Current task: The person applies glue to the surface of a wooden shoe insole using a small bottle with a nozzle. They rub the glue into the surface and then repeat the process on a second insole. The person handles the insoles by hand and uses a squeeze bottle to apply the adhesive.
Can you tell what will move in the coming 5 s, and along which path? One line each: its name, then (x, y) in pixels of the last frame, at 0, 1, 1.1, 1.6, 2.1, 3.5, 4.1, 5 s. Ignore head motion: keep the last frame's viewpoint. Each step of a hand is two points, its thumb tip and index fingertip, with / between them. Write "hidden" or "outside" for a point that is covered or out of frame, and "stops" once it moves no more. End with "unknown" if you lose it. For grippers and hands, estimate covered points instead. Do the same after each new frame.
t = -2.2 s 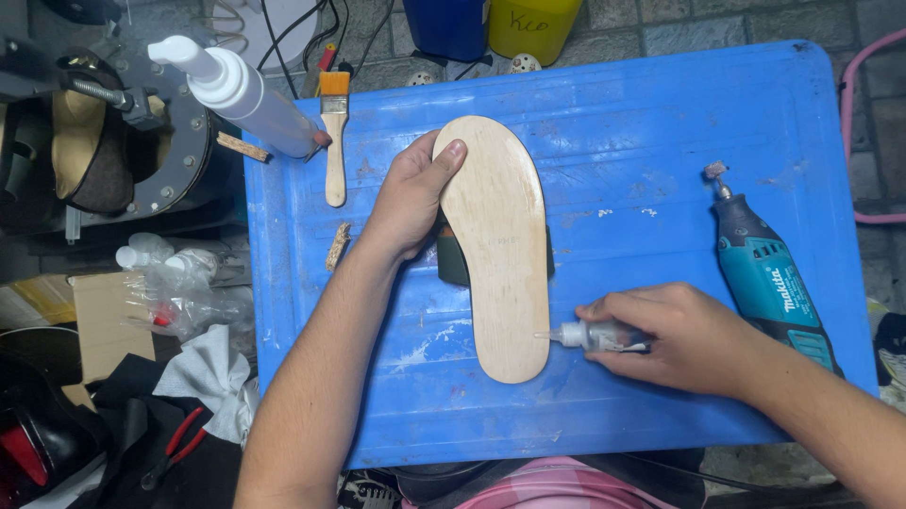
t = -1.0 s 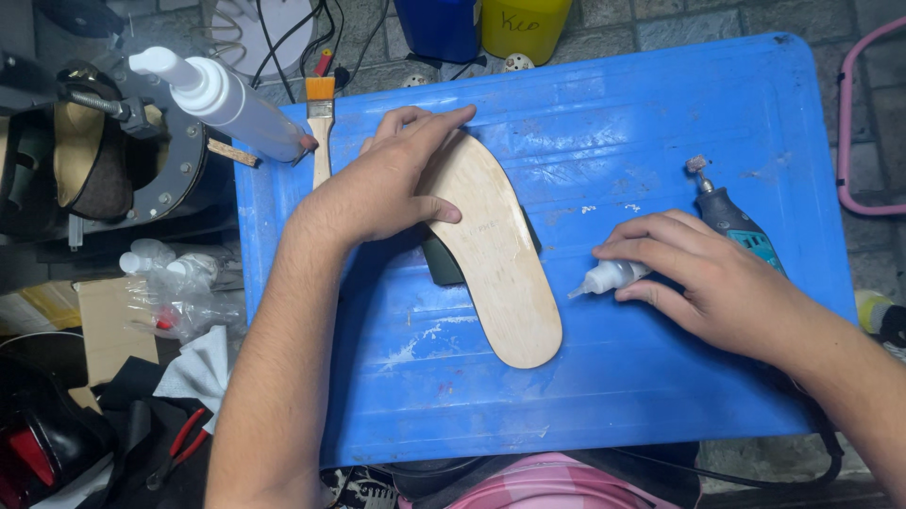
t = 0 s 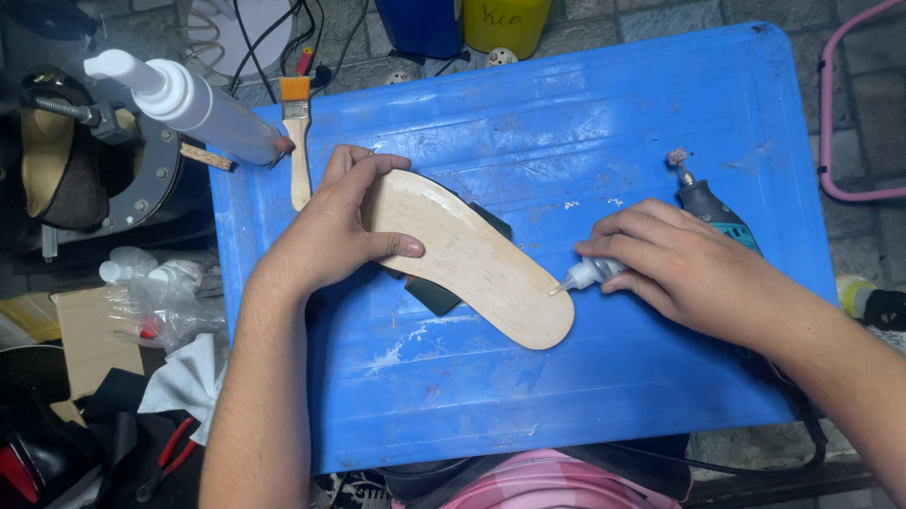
small clear glue bottle with nozzle: (602, 267) (624, 281) (621, 272) (626, 294) (642, 263) (652, 282) (661, 253) (654, 280)
left hand: (424, 257)/(406, 162) (422, 258)/(395, 171) (422, 258)/(395, 172) (422, 258)/(391, 173) (422, 271)/(376, 190) (423, 282)/(388, 210) stops
right hand: (604, 291)/(583, 252) (619, 303)/(604, 264) (618, 300)/(605, 259) (621, 315)/(606, 273) (632, 292)/(631, 245) (626, 311)/(631, 261) (630, 276)/(607, 244) (636, 299)/(598, 262)

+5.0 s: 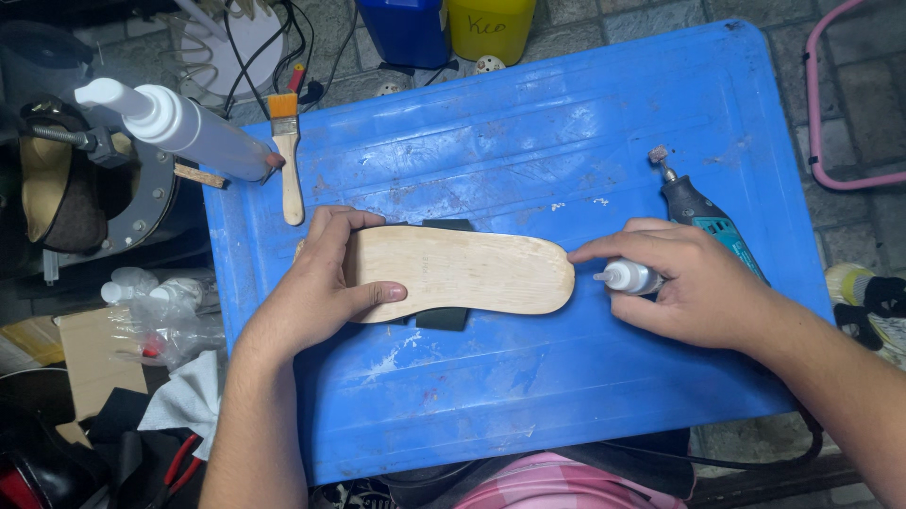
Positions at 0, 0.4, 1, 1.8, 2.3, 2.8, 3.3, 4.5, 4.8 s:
sandal with pale wooden sole and dark green strap: (437, 269) (440, 263) (438, 261) (445, 238) (444, 237) (443, 238) (455, 240) (462, 253) (462, 252)
small clear glue bottle with nozzle: (636, 279) (645, 274) (642, 260) (627, 239) (625, 236) (618, 242) (601, 240) (577, 204) (578, 202)
left hand: (408, 296)/(378, 222) (415, 316)/(387, 210) (421, 325)/(378, 219) (441, 308)/(372, 218) (439, 307)/(371, 220) (441, 307)/(368, 220) (471, 317)/(376, 246) (437, 298)/(400, 279) (439, 300)/(402, 279)
right hand: (619, 298)/(580, 263) (632, 300)/(633, 248) (626, 286)/(628, 226) (616, 260)/(616, 211) (610, 261)/(616, 215) (600, 263)/(611, 219) (584, 257)/(595, 207) (563, 222)/(570, 181) (564, 220)/(571, 179)

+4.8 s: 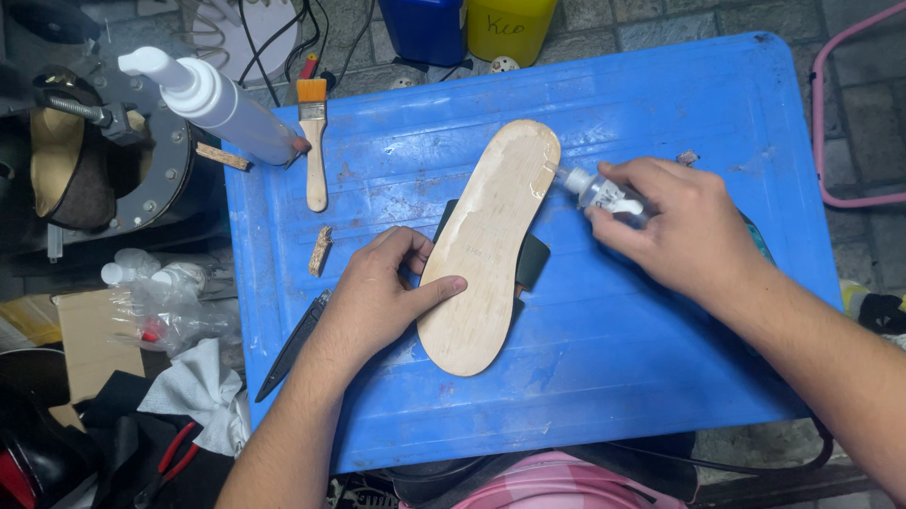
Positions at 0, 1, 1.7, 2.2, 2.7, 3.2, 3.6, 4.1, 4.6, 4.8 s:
small clear glue bottle with nozzle: (610, 198) (616, 161) (591, 122) (608, 182) (595, 221) (589, 229) (578, 259) (583, 252) (583, 297) (583, 284)
right hand: (595, 215)/(604, 175) (576, 178)/(591, 155) (543, 173)/(569, 128) (590, 202)/(603, 154) (580, 245)/(587, 190) (578, 254)/(574, 204) (573, 276)/(564, 226) (578, 278)/(566, 230) (581, 316)/(558, 270) (578, 309)/(561, 263)

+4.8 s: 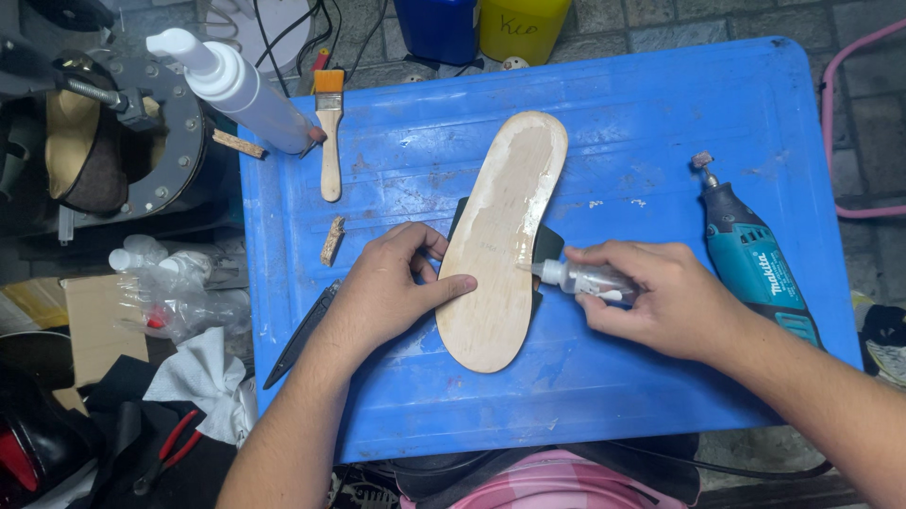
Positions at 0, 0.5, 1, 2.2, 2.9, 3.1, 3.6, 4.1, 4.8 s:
sandal with pale wooden sole and dark green strap: (500, 240) (502, 239) (505, 237) (495, 233) (489, 229) (485, 230) (480, 232) stops
small clear glue bottle with nozzle: (592, 280) (595, 301) (608, 311) (611, 247) (626, 265) (625, 253) (639, 261) (641, 268) (654, 273)
left hand: (472, 289)/(442, 260) (477, 289)/(443, 263) (472, 283)/(437, 257) (471, 190)/(513, 178) (446, 199)/(502, 179) (440, 202)/(496, 179) (428, 212)/(481, 176) (427, 213)/(481, 175) (422, 224)/(470, 178)
right hand: (586, 305)/(570, 259) (595, 327)/(573, 281) (612, 333)/(587, 296) (624, 267)/(596, 234) (637, 280)/(608, 250) (636, 272)/(611, 238) (648, 277)/(620, 245) (649, 282)/(621, 252) (661, 293)/(640, 253)

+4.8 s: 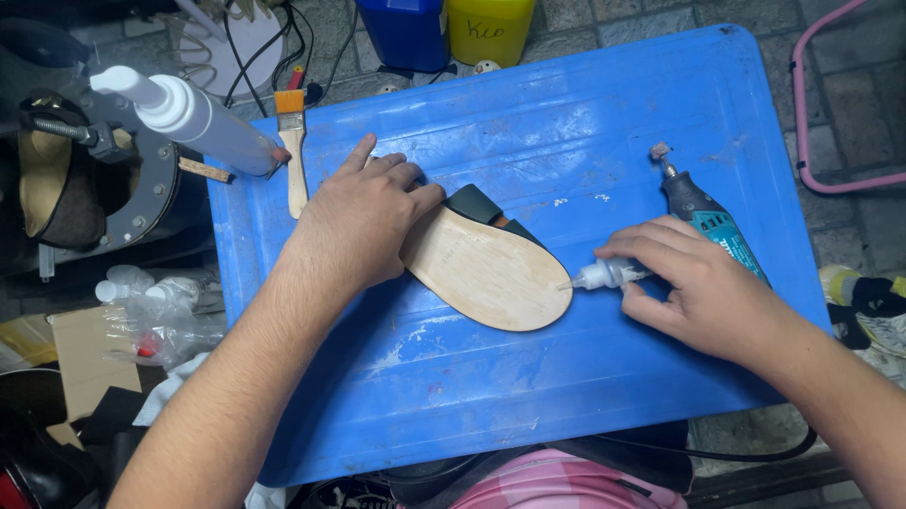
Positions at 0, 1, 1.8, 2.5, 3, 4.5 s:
sandal with pale wooden sole and dark green strap: (444, 246) (437, 246) (449, 257) (451, 257) stops
small clear glue bottle with nozzle: (620, 273) (627, 279) (636, 258) (630, 283) (625, 286) (634, 266)
left hand: (392, 241)/(434, 193) (381, 255)/(425, 193) (403, 295)/(407, 223) (415, 306)/(406, 229) (416, 307)/(402, 238) (435, 320)/(404, 257)
right hand: (628, 292)/(605, 254) (625, 305)/(613, 263) (628, 283)/(624, 233) (617, 303)/(619, 259) (611, 303)/(616, 260) (619, 283)/(630, 236)

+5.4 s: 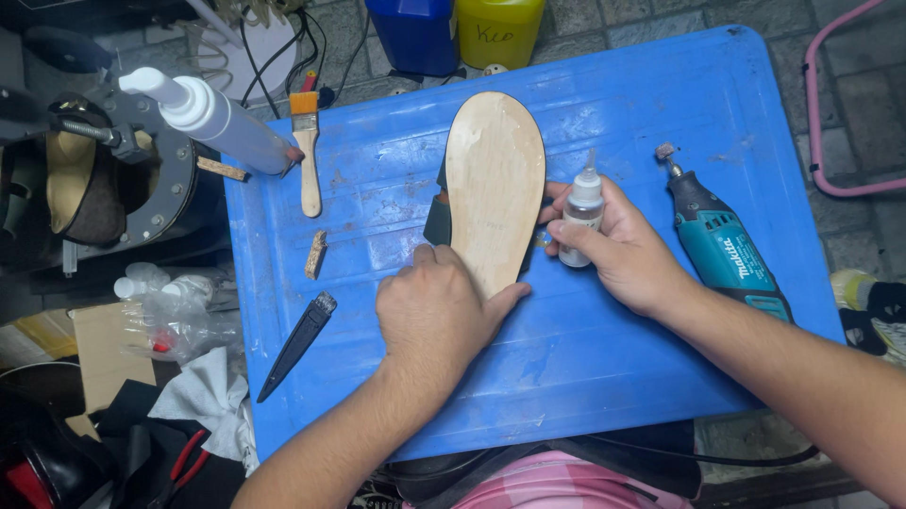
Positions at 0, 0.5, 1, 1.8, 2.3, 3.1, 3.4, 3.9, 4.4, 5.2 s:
sandal with pale wooden sole and dark green strap: (493, 219) (491, 221) (497, 228) (489, 230) (489, 229) (489, 230) (489, 229) (492, 232) stops
small clear glue bottle with nozzle: (582, 223) (588, 215) (593, 193) (560, 175) (547, 159) (571, 168) (553, 160) (545, 185) (544, 200) (568, 189)
left hand: (525, 287)/(442, 279) (437, 192)/(449, 149) (446, 194)/(453, 148) stops
right hand: (558, 228)/(558, 207) (564, 226)/(562, 207) (580, 215)/(595, 166) (548, 191)/(561, 145) (537, 174)/(545, 132) (561, 188)/(564, 143) (543, 183)/(540, 137) (539, 202)/(533, 159) (537, 217)/(527, 175) (557, 212)/(559, 166)

